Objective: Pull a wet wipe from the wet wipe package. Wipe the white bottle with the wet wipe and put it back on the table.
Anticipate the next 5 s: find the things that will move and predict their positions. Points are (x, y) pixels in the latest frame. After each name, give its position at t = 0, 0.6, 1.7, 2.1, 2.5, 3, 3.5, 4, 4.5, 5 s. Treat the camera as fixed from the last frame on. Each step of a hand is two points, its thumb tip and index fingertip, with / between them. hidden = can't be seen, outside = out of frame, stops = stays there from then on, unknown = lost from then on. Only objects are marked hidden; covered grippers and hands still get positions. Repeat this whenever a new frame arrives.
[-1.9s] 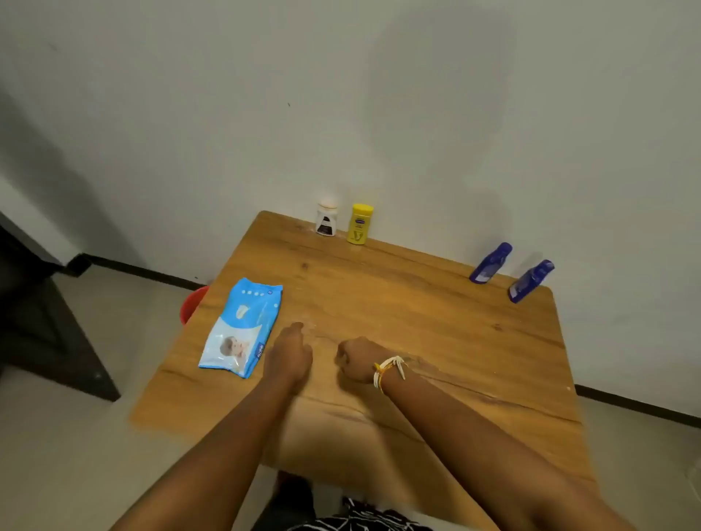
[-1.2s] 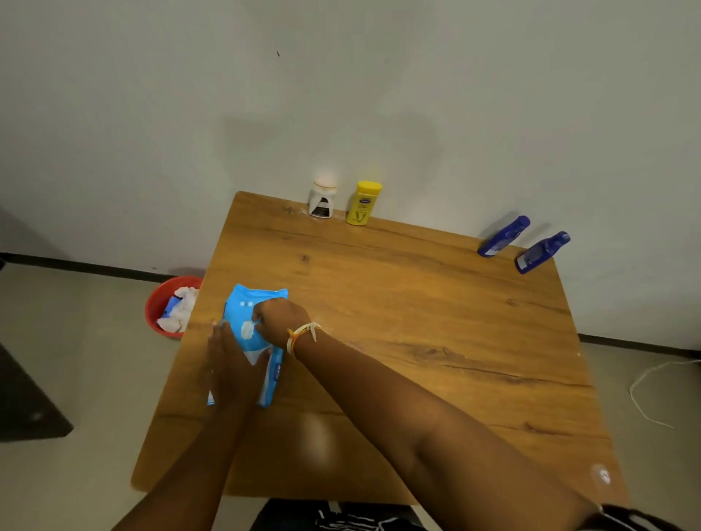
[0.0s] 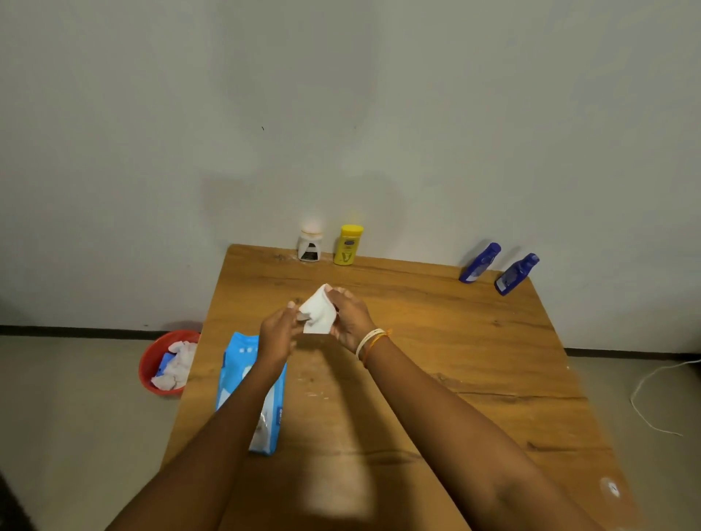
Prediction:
white wet wipe: (318, 311) (387, 288) (360, 285) (347, 289) (353, 281) (413, 298) (513, 285) (586, 342) (564, 282) (586, 312)
white bottle with black label: (310, 244) (310, 244) (310, 244) (312, 244) (311, 244) (370, 262) (452, 295) (526, 330) (526, 308) (509, 282)
left hand: (291, 305)/(303, 312) (377, 271)/(377, 276) (314, 247)/(304, 249) (323, 238)/(304, 231) (313, 227)/(303, 230) (375, 228)/(370, 231) (444, 261)/(469, 273) (523, 298)/(544, 315) (530, 268)/(544, 277) (510, 246)/(518, 258)
right hand: (323, 290)/(326, 295) (403, 273)/(398, 274) (365, 262)/(367, 270) (353, 269)/(353, 275) (357, 265)/(359, 265) (417, 283)/(418, 276) (514, 276)/(512, 262) (580, 350)/(592, 311) (576, 302)/(576, 261) (599, 331)/(589, 293)

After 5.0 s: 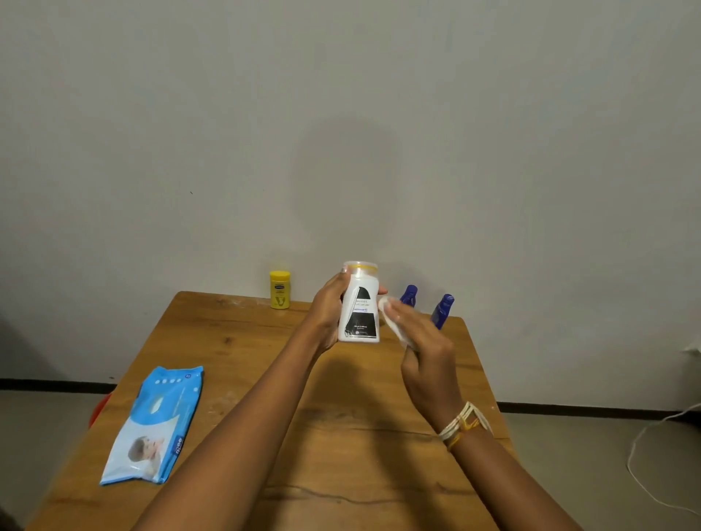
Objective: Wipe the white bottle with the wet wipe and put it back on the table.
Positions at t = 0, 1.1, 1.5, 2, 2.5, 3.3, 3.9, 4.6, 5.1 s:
white wet wipe: (391, 319) (385, 347) (383, 282) (408, 323) (395, 333) (393, 289) (384, 278) (383, 285) (386, 279)
white bottle with black label: (360, 303) (372, 307) (380, 318) (380, 323) (374, 320) (379, 322) (377, 316) stops
left hand: (347, 270)/(367, 283) (359, 273)/(376, 281) (373, 286)/(397, 292) (369, 287)/(390, 298) (360, 284)/(382, 297) (387, 278)/(392, 294) (377, 275)/(395, 285) (370, 280)/(403, 291) (369, 282)/(388, 295)
right hand: (406, 336)/(389, 302) (369, 377)/(357, 339) (391, 309)/(384, 271) (411, 337)/(403, 310) (391, 342)/(396, 312) (393, 298)/(396, 277) (387, 303)/(385, 271) (379, 326)/(373, 293) (384, 309)/(385, 279)

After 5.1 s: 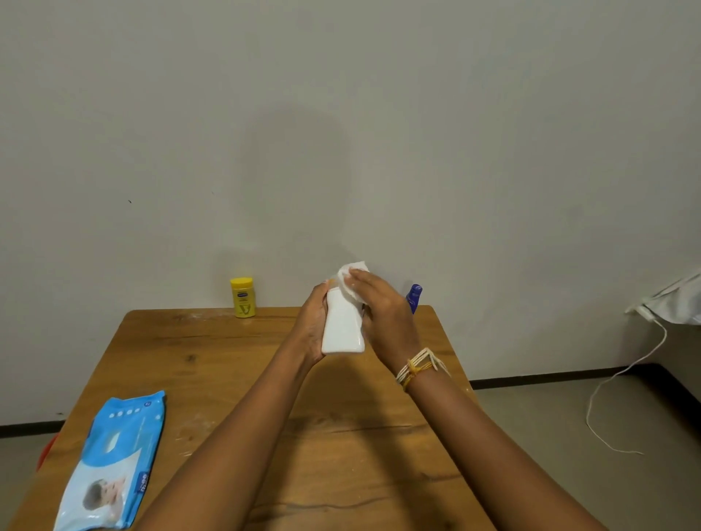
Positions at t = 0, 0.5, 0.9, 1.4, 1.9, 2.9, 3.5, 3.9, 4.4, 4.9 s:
white wet wipe: (353, 277) (364, 301) (344, 329) (369, 319) (366, 313) (353, 332) (356, 289) (361, 297) (364, 296) (380, 295)
white bottle with black label: (344, 315) (338, 316) (330, 304) (338, 299) (324, 298) (331, 310) (340, 330) (345, 335) (348, 337) (352, 335)
left hand: (336, 282)/(357, 293) (318, 272)/(351, 295) (321, 265)/(345, 291) (325, 263)/(343, 279) (303, 268)/(325, 279) (318, 282)/(336, 294) (353, 304)/(360, 298) (363, 312)/(364, 306) (369, 317)/(364, 298) (364, 321)/(364, 309)
right hand: (354, 308)/(352, 278) (372, 313)/(362, 288) (350, 363)/(331, 333) (360, 329)/(381, 300) (369, 315)/(380, 292) (362, 347)/(349, 318) (353, 320)/(337, 295) (360, 321)/(348, 292) (362, 325)/(350, 302) (379, 317)/(381, 289)

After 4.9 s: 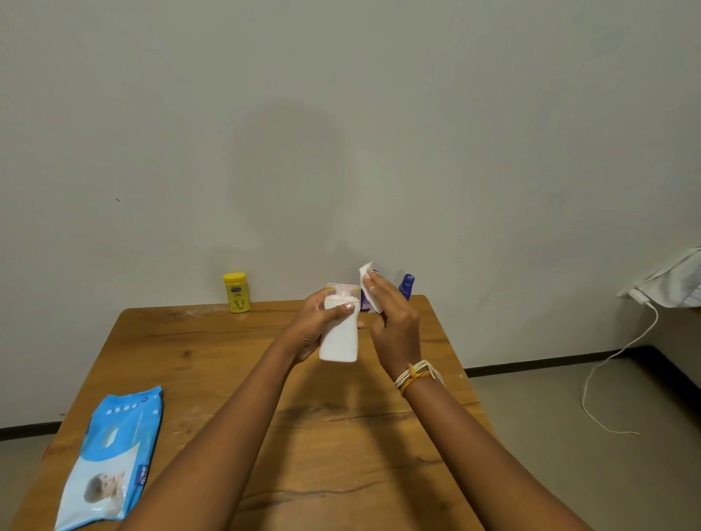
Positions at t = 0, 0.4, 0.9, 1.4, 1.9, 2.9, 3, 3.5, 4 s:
white wet wipe: (368, 284) (362, 294) (355, 283) (349, 273) (333, 341) (323, 323) (330, 325) (319, 333) (313, 286)
white bottle with black label: (342, 324) (346, 320) (340, 315) (328, 311) (321, 312) (302, 335) (306, 334) (303, 320) (307, 316)
left hand: (353, 309)/(353, 298) (356, 301)/(360, 292) (347, 284)/(358, 297) (317, 283)/(343, 294) (305, 277)/(341, 294) (298, 330)/(312, 334) (297, 331)/(312, 334) (282, 294)/(318, 302) (295, 287)/(320, 296)
right hand: (367, 305)/(368, 277) (363, 315)/(364, 285) (355, 293)/(355, 272) (354, 292)/(350, 265) (340, 367)/(322, 340) (332, 353)/(313, 336) (344, 349)/(324, 330) (319, 331)/(318, 315) (317, 306)/(305, 285)

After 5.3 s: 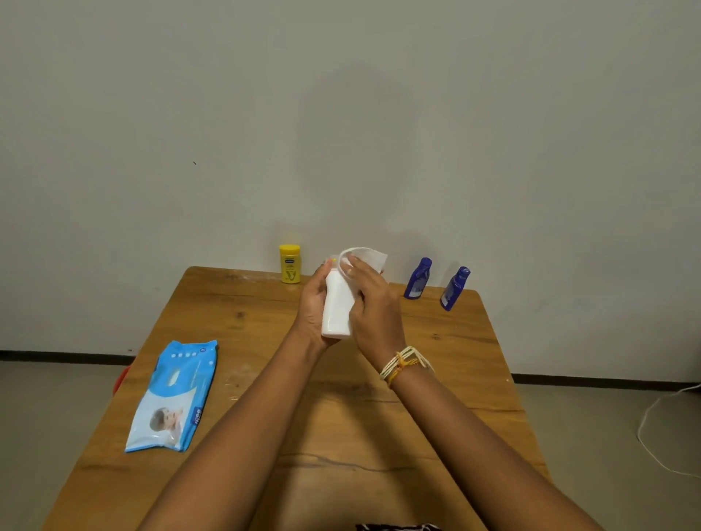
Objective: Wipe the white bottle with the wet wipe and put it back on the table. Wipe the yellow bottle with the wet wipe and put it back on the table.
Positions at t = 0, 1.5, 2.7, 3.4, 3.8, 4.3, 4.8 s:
white wet wipe: (363, 262) (265, 281) (268, 292) (272, 296) (273, 292) (305, 292) (320, 284)
white bottle with black label: (338, 300) (252, 262) (260, 266) stops
left hand: (339, 259)/(362, 268) (253, 249)/(253, 239) (254, 274)/(251, 262) (255, 277)/(252, 262) (256, 280)/(237, 268) (297, 263)/(282, 255) (308, 269)/(305, 263)
right hand: (355, 290)/(346, 260) (248, 288)/(255, 279) (268, 284)/(270, 284) (272, 289)/(276, 288) (275, 287)/(277, 286) (307, 287)/(308, 287) (321, 281)/(322, 279)

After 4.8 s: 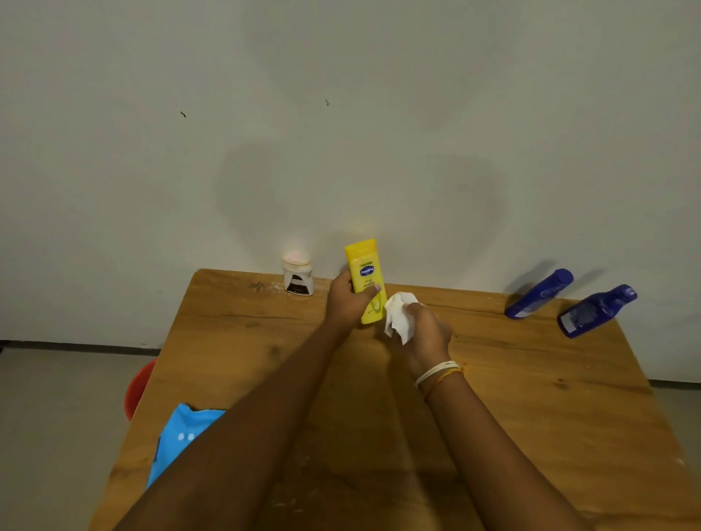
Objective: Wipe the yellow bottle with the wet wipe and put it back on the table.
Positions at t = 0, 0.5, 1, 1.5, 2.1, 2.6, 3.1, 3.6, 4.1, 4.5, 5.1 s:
white wet wipe: (400, 315) (551, 422) outside (669, 469) outside outside (561, 459) outside outside (526, 489) (507, 434)
yellow lotion bottle: (367, 281) (467, 418) (597, 523) (474, 505) (421, 488) (467, 486) (479, 482) (455, 473) (438, 462) (445, 452) (460, 473)
left hand: (376, 286)/(368, 274) (454, 396)/(499, 401) (578, 504)/(669, 521) (438, 478)/(521, 485) (381, 468)/(462, 485) (452, 485)/(509, 481) (447, 457)/(509, 450) (422, 453)/(482, 451) (397, 442)/(458, 441) (422, 426)/(463, 416) (468, 453)/(501, 440)
right hand: (400, 310)/(402, 308) (541, 428)/(544, 400) outside (667, 491)/(683, 423) outside outside outside/(522, 438) outside outside outside/(485, 464) (541, 484)/(497, 407)

